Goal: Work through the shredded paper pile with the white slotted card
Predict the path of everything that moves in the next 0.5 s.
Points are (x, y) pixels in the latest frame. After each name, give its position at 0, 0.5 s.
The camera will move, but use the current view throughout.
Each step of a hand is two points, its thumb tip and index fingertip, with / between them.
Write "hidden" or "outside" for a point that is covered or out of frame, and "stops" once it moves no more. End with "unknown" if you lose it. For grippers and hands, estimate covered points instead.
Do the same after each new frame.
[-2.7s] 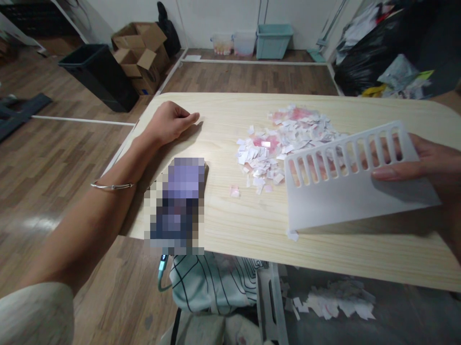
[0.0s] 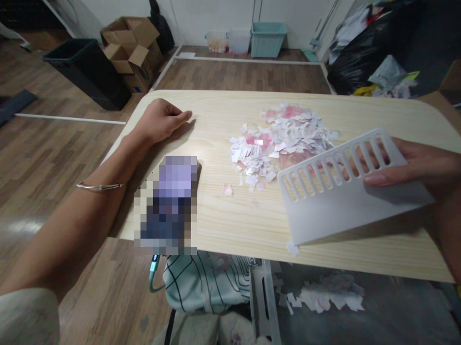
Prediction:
right hand: (344, 183)/(339, 171) (340, 182)/(338, 161)

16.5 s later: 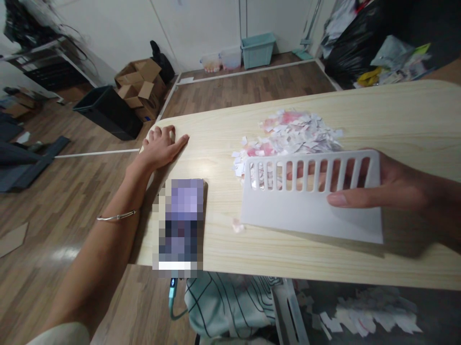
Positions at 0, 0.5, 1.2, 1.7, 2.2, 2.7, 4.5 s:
white slotted card: (311, 195) (319, 201) (316, 208) (306, 193) (310, 183) (302, 177) (297, 184)
small pink-stained paper scrap: (238, 226) (241, 232) (242, 240) (232, 211) (232, 213) (231, 200) (223, 203)
right hand: (310, 200)/(287, 184) (320, 209)/(291, 186) (317, 219)/(285, 193) (304, 205)/(287, 190) (304, 192)/(296, 173) (291, 189)/(291, 176) (296, 178)/(294, 172)

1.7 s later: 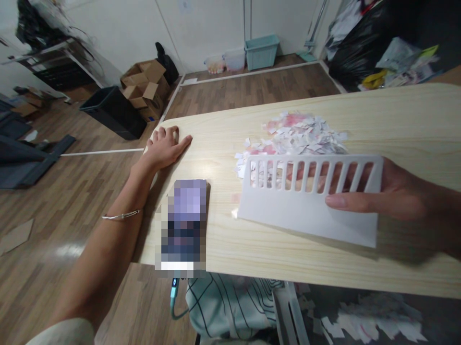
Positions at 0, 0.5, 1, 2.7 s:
white slotted card: (310, 196) (314, 186) (305, 180) (300, 187)
small pink-stained paper scrap: (235, 213) (235, 214) (234, 201) (226, 204)
right hand: (307, 208)/(290, 192) (308, 195)/(299, 176) (295, 192)/(294, 178) (299, 181)/(298, 175)

